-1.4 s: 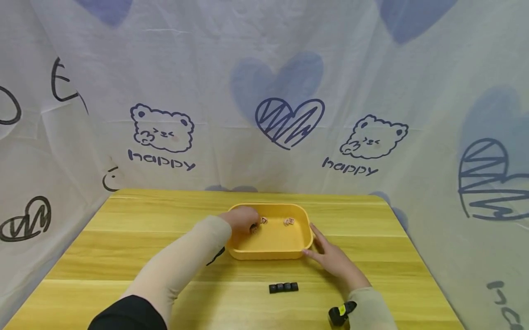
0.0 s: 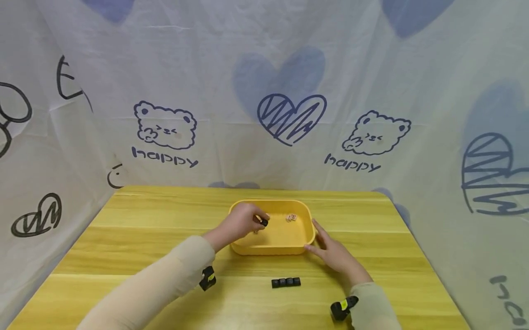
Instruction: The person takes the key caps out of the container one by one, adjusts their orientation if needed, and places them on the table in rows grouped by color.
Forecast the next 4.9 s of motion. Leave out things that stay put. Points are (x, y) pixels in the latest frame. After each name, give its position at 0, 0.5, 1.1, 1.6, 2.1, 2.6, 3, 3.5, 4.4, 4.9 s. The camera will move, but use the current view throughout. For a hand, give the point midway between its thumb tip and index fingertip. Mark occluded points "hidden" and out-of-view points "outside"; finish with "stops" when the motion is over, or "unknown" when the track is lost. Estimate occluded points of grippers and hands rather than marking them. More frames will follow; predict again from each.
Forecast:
black key cap: (264, 222) (266, 241) (265, 265) (265, 279) (266, 281) (268, 282) stops
left hand: (266, 222) (266, 239) (265, 261) (264, 275) (266, 278) (268, 279) (269, 278) (270, 277) (263, 234) (258, 231)

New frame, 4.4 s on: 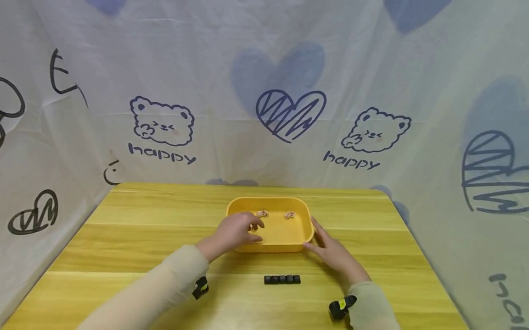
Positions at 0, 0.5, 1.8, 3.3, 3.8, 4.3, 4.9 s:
pale pink key cap: (253, 228) (253, 228) hidden (286, 259) (297, 276) (300, 284) (300, 291)
left hand: (261, 231) (256, 228) (258, 229) (287, 255) (296, 271) (299, 279) (298, 286)

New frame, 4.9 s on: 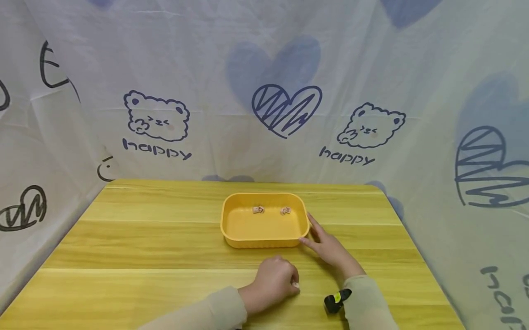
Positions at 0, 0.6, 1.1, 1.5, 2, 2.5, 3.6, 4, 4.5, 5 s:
yellow plastic container: (265, 220) (265, 220) (265, 220) (265, 220) (265, 220) (263, 220) (255, 219) stops
left hand: (293, 280) (294, 280) (292, 273) (283, 256) (269, 223) (262, 210) (256, 209) (252, 214) (256, 216) (259, 217)

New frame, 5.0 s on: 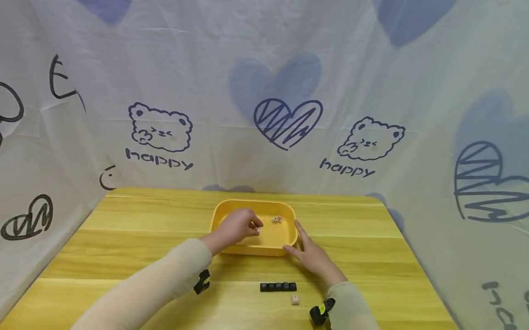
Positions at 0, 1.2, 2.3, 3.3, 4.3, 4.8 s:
pale pink key cap: (259, 229) (280, 267) (284, 297) (288, 298) stops
left hand: (260, 228) (279, 265) (283, 291) (285, 292) (256, 233) (251, 222)

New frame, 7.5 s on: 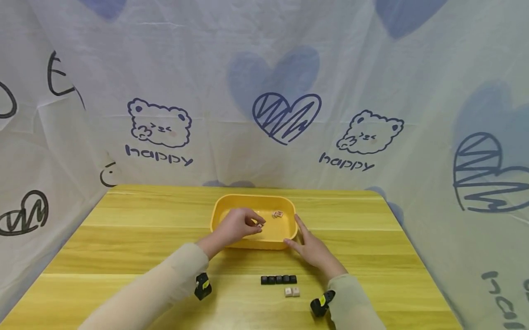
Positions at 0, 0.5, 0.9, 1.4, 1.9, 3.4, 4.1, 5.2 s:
pale pink key cap: (259, 226) (267, 241) (272, 256) (279, 276) (281, 290) stops
left hand: (262, 224) (270, 237) (273, 253) (280, 270) (281, 285) (287, 271) (277, 227) (274, 219)

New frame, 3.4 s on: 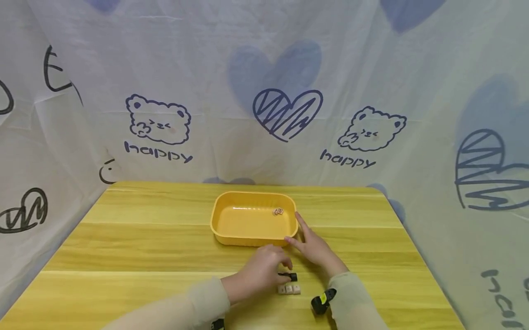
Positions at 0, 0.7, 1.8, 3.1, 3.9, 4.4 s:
pale pink key cap: (276, 213) hidden (275, 213) hidden (273, 231) (267, 241)
left hand: (287, 269) (278, 225) (274, 216) (272, 225) (276, 230) (269, 238)

